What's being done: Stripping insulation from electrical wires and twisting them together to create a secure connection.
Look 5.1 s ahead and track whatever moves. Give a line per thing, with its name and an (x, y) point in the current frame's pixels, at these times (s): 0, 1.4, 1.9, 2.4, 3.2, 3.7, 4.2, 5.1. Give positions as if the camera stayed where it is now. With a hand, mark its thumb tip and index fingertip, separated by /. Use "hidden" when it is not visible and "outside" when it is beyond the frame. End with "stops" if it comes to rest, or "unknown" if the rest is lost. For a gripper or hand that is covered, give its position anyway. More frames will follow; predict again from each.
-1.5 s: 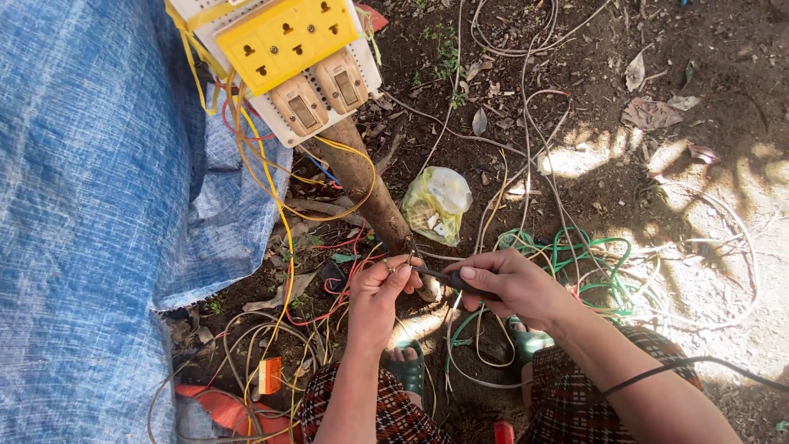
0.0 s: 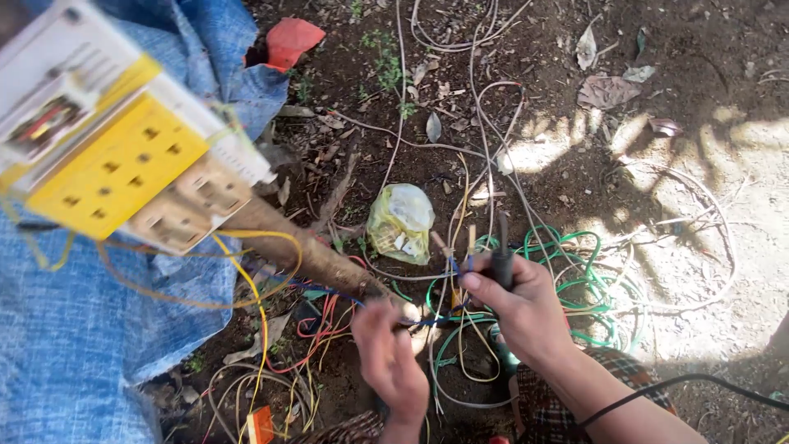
black-handled screwdriver: (502, 261) (545, 336) (546, 340) (522, 309) (527, 327) (528, 339) (526, 321) (484, 307)
blue wire with brass pins: (425, 322) (381, 316) (381, 317) (379, 312) (379, 315) (375, 316) (381, 315) (416, 386)
white plug casing half: hidden (392, 270) (395, 275) (413, 315) hidden hidden hidden (383, 338)
left hand: (404, 334)/(392, 305) (402, 283)/(396, 274) (394, 277)/(390, 276) (420, 326)/(421, 324) (421, 309)/(414, 305) (417, 301)/(409, 297) (427, 309)/(436, 315) (379, 340)/(387, 323)
right hand: (468, 284)/(469, 274) (506, 359)/(508, 352) (506, 366)/(508, 356) (489, 330)/(490, 319) (487, 353)/(492, 351) (489, 369)/(494, 358) (491, 348)/(491, 332) (451, 335)/(463, 323)

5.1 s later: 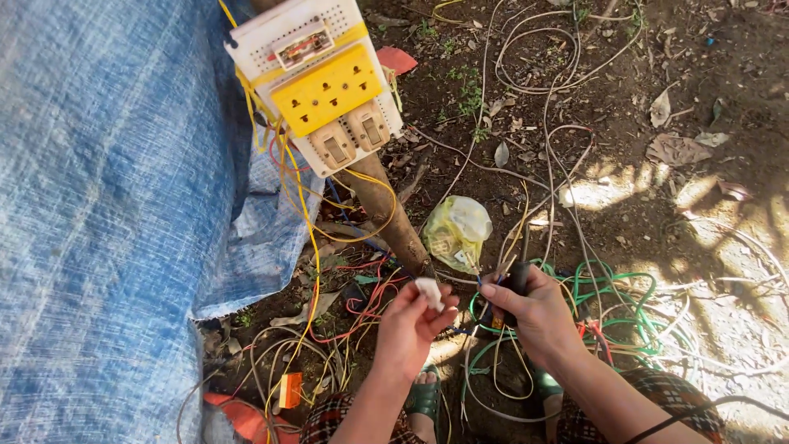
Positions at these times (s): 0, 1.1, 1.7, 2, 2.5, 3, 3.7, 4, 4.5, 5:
black-handled screwdriver: (519, 274) (487, 283) (505, 274) (502, 276) (492, 282) (486, 287) (490, 281) (485, 285) (475, 291) (473, 297)
blue wire with brass pins: (454, 331) (397, 270) (407, 281) stops
white plug casing half: (429, 294) (451, 281) (462, 295) (457, 292) (456, 301) (452, 305) (452, 305) (456, 309) stops
left hand: (426, 294)/(434, 282) (459, 298)/(462, 273) (466, 307)/(477, 299) (464, 305)/(471, 289) (474, 314)/(465, 308) (473, 319)/(462, 309) (474, 314)/(466, 312) (478, 322)/(472, 315) (473, 324)/(468, 319) (470, 329)/(470, 317)
right hand: (488, 293)/(500, 285) (462, 301)/(469, 289) (474, 292)/(468, 289) (471, 292)/(480, 292) (466, 296)/(478, 292) (464, 300)/(481, 295) (456, 297)/(463, 284) (457, 302)/(465, 296) (450, 303)/(459, 296) (447, 309)/(455, 301)

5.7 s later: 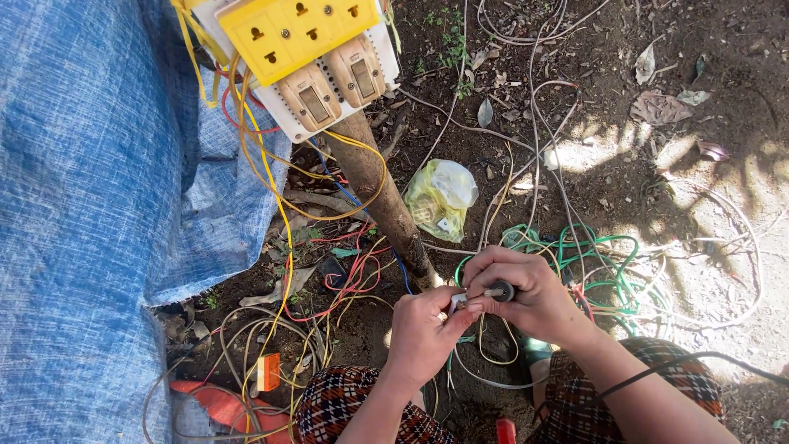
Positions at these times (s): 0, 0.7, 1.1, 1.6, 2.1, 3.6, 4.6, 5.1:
black-handled screwdriver: (498, 291) (476, 293) (475, 282) (470, 282) (486, 265) (503, 191) (432, 250) (461, 230)
blue wire with brass pins: (403, 269) (401, 272) (404, 270) (405, 270) (409, 272) (412, 278) (409, 301) (424, 279)
white plug casing half: (457, 302) (448, 305) (449, 303) (447, 305) (449, 295) (355, 306) (389, 297) (400, 294)
white plug cover half: (444, 224) (444, 224) (444, 224) (444, 224) (444, 224) (444, 224) (431, 242) (453, 221)
left hand: (483, 312)/(470, 303) (467, 311)/(462, 302) (471, 313)/(455, 315) (470, 317)/(463, 311) (465, 306)/(465, 303) (342, 303)/(355, 289) (361, 337)/(376, 328) (388, 282)/(401, 283)
right hand: (467, 311)/(473, 302) (474, 303)/(465, 293) (457, 301)/(461, 286) (453, 301)/(458, 282) (458, 286)/(455, 279) (479, 199)/(477, 194) (434, 257)/(437, 245) (458, 241)/(462, 224)

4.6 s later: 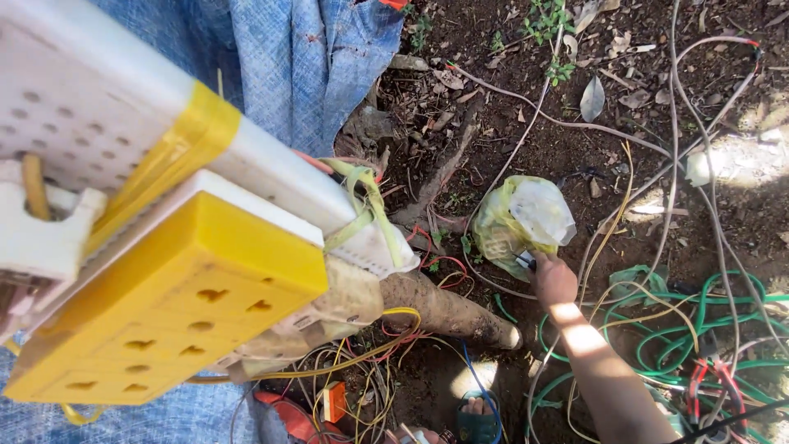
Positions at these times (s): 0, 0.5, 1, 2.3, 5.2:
black-handled screwdriver: (528, 261) (569, 260) (593, 440) outside (578, 245)
blue wire with brass pins: (476, 376) (491, 386) (449, 343) (430, 428) hidden
white plug casing half: (430, 430) (455, 400) (519, 387) outside hidden
white plug cover half: (524, 264) (553, 269) outside outside hidden
left hand: (409, 420)/(430, 409) (438, 384)/(459, 379) (506, 367)/(517, 364) outside unknown
right hand: (529, 272)/(536, 254) (562, 276)/(573, 249) (556, 437)/(564, 393) outside (571, 247)/(574, 242)

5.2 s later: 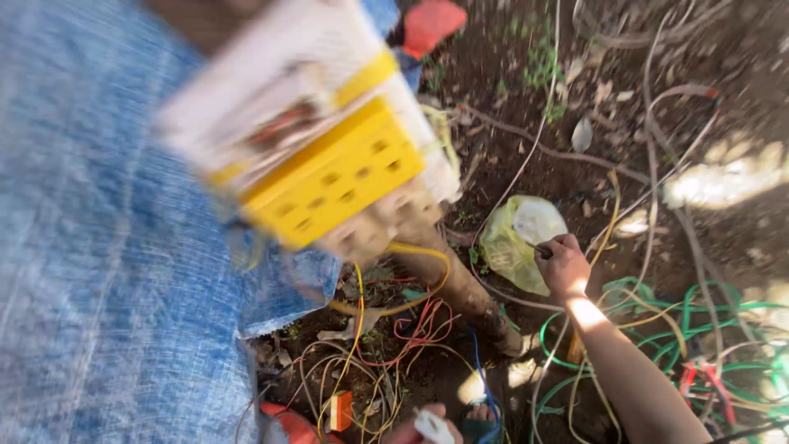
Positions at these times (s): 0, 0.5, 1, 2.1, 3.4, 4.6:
black-handled screwdriver: (542, 252) outside outside hidden outside outside
blue wire with brass pins: hidden (446, 337) (428, 383) outside (417, 338) (417, 348)
white plug casing half: hidden (495, 429) outside outside (463, 403) (458, 401)
white plug cover half: hidden (498, 424) outside outside (463, 398) (461, 398)
right hand: (537, 254)/(539, 249) outside/(528, 438) outside outside outside outside

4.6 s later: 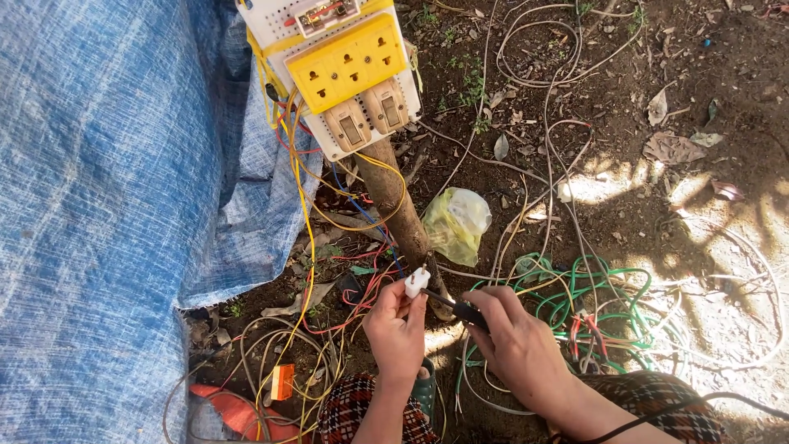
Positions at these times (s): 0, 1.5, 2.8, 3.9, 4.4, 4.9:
black-handled screwdriver: (464, 311) (443, 304) (451, 303) stops
blue wire with brass pins: (390, 247) (386, 232) (381, 230) (380, 230) (382, 230) (385, 233)
white plug casing half: (415, 284) (399, 278) (402, 277) stops
white plug cover half: (418, 281) (401, 275) (405, 275) stops
left hand: (423, 299)/(414, 283) (407, 294)/(397, 279) stops
right hand: (476, 330)/(472, 292) (471, 325)/(458, 304) (463, 330)/(456, 298) (461, 325)/(453, 293) (457, 322)/(454, 293) (456, 320)/(454, 297)

